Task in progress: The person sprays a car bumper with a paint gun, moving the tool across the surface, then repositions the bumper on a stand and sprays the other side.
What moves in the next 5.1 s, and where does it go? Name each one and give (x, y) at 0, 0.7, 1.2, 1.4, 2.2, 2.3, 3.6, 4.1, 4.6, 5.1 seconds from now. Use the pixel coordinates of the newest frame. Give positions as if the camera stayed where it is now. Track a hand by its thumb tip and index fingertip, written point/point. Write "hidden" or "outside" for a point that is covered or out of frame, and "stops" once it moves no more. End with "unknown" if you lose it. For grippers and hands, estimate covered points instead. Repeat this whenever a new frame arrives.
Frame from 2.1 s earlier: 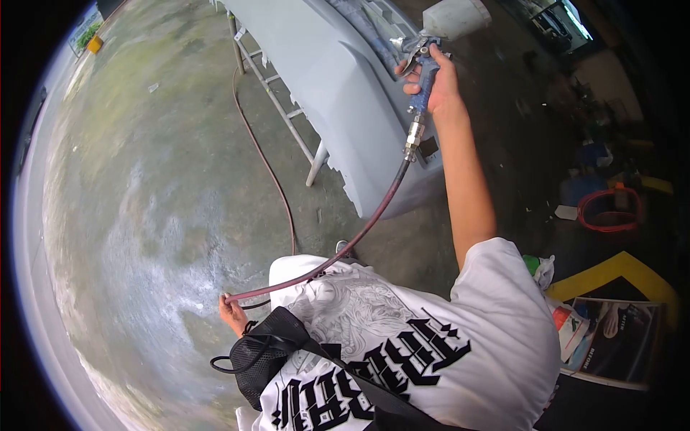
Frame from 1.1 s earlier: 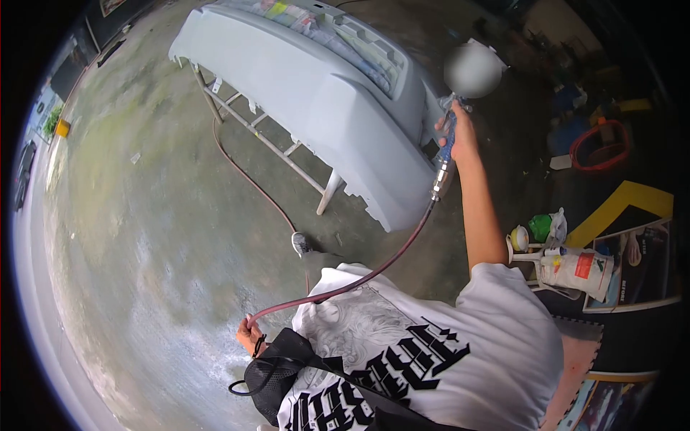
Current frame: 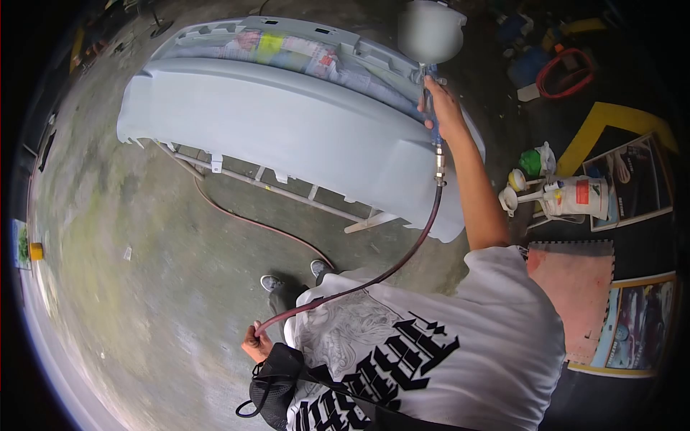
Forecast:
paint spray gun with white cup: (429, 73) (355, 31) (399, 34) (355, 43) (142, 184) (130, 195) (109, 72) (100, 70) (99, 86) (93, 95)
red air hose: (372, 282) (313, 274) (314, 256) (282, 256) (136, 262) (137, 255) (72, 198) (56, 198) (61, 199) (66, 191)
left hand: (255, 321)/(258, 336) (200, 290)/(199, 306) (196, 264)/(195, 277) (172, 253)/(171, 266) (98, 236)/(102, 236) (101, 231)/(107, 238) (70, 158)/(72, 165) (59, 157)/(61, 164) (59, 156)/(62, 163) (70, 141)/(72, 147)
right hand: (425, 76)/(423, 86) (352, 32)/(349, 43) (394, 39)/(395, 48) (351, 50)/(349, 59) (134, 202)/(142, 194) (124, 212)/(132, 205) (103, 75)/(112, 82) (96, 72)/(101, 80) (94, 90)/(99, 98) (87, 102)/(95, 105)

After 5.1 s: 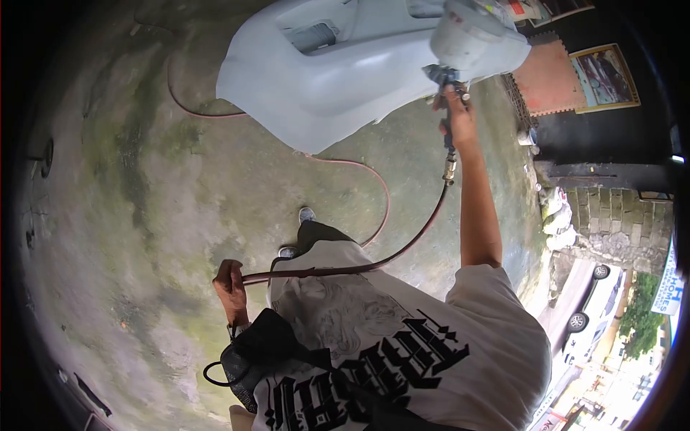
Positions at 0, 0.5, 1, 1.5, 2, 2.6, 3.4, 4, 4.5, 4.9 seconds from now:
paint spray gun with white cup: (448, 74) (399, 114) (244, 161) (178, 136) (195, 139) (227, 172) (249, 179) (214, 146) (194, 122) (183, 114)
red air hose: (367, 268) (267, 244) (140, 248) (233, 193) (220, 187) (245, 110) (195, 196) (174, 193) (160, 180) (150, 168)
left hand: (231, 263)/(238, 267) (174, 194)/(174, 199) (101, 157)/(101, 162) (182, 118)/(192, 112) (193, 122)/(203, 112) (229, 163)/(232, 157) (208, 156)/(212, 151) (205, 154)/(209, 148) (203, 149)/(206, 144) (202, 147)/(203, 142)
right hand: (447, 85)/(441, 87) (394, 129)/(395, 124) (229, 168)/(240, 168) (161, 152)/(177, 140) (173, 147)/(183, 142) (215, 174)/(222, 174) (243, 181)/(255, 181) (208, 152)/(220, 152) (187, 130)/(200, 129) (178, 120)/(186, 121)

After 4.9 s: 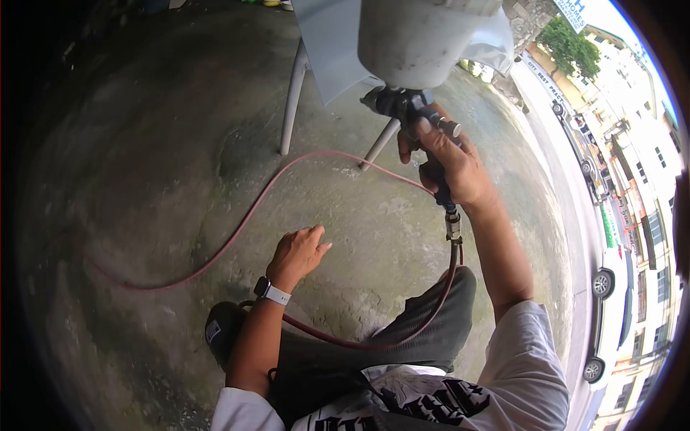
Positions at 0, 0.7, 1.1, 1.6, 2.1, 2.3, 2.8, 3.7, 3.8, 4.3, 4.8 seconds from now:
paint spray gun with white cup: (408, 101) (500, 122) (546, 134) (568, 117) (569, 83) (559, 67) (476, 6) outside outside outside outside
red air hose: (420, 330) (437, 318) (437, 296) (449, 290) (474, 311) (480, 324) (470, 365) (445, 341) (458, 323) (463, 269) (469, 258)
left hand: (325, 244)/(315, 236) (326, 251)/(318, 240) (330, 254)/(322, 244) (331, 262)/(323, 254) (343, 268)/(334, 260) (342, 265)/(332, 259) (333, 258)/(321, 249) (311, 238)/(300, 234) stops
right hand: (422, 115)/(409, 124) (511, 136)/(488, 131) (547, 142)/(530, 142) (569, 123)/(556, 123) (574, 90)/(560, 98) (567, 73)/(552, 85) (492, 14)/(477, 38) outside outside outside/(531, 4) outside

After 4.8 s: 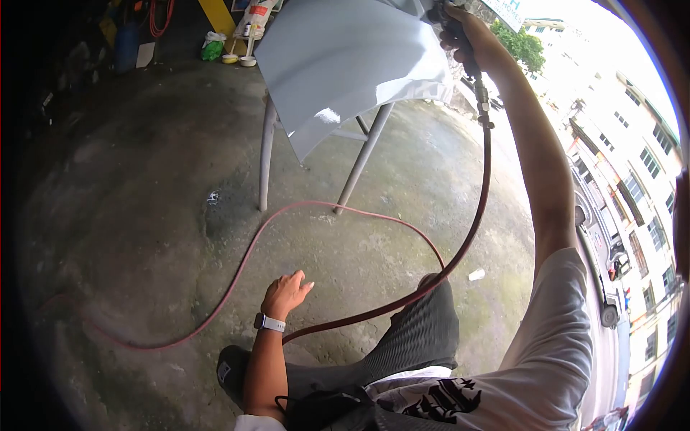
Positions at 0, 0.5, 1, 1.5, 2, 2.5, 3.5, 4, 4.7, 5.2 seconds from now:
paint spray gun with white cup: (446, 13) (316, 17) (301, 3) outside (485, 35) (471, 61) (475, 84) (484, 34) (492, 82) (447, 108)
red air hose: (442, 276) (442, 305) (427, 289) (430, 270) (443, 256) (470, 303) (476, 306) (454, 269) (454, 322) (408, 344)
right hand: (450, 1)/(435, 22) (323, 6)/(314, 31) outside/(287, 13) outside (480, 33)/(474, 45) (488, 62)/(466, 74) (489, 88)/(478, 102) (487, 38)/(480, 50) (500, 90)/(484, 99) (462, 119)/(442, 128)

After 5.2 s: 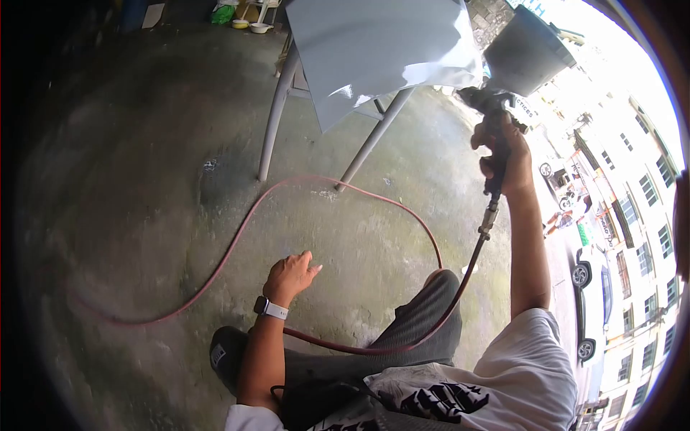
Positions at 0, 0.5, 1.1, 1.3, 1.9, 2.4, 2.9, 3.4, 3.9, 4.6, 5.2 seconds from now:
paint spray gun with white cup: (494, 101) (391, 189) (473, 153) (456, 158) (458, 139) (479, 140) (480, 136) (469, 156) (531, 62) outside outside
red air hose: (426, 338) (410, 349) (386, 281) (399, 255) (364, 253) (376, 244) (377, 246) (395, 313) (542, 284) outside outside
left hand: (316, 268)/(303, 263) (314, 268)/(301, 264) (325, 275)/(313, 268) (332, 281)/(319, 275) (353, 288)/(340, 285) (357, 286)/(345, 276) (354, 288)/(344, 280) (342, 316)/(327, 300) (484, 371)/(460, 391) unknown
right hand: (508, 115)/(484, 119) (410, 198)/(383, 187) (474, 171)/(463, 159) (458, 178)/(442, 166) (463, 158)/(447, 145) (478, 150)/(472, 140) (482, 147)/(474, 136) (481, 169)/(460, 163) (538, 60)/(528, 73) outside outside

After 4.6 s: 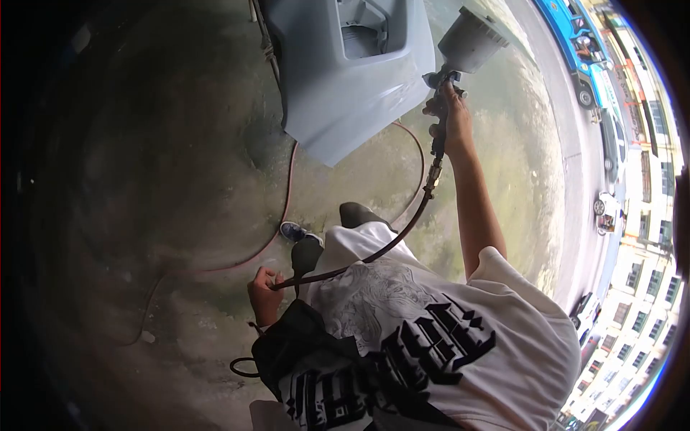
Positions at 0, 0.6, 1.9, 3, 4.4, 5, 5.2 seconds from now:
paint spray gun with white cup: (448, 78) (433, 42) outside outside outside outside outside
red air hose: (369, 260) (359, 221) (295, 63) outside outside outside outside
left hand: (281, 275)/(273, 279) (247, 186)/(235, 183) (213, 24)/(207, 30) outside outside outside outside
right hand: (447, 83)/(438, 92) (435, 47)/(425, 61) outside outside outside outside outside

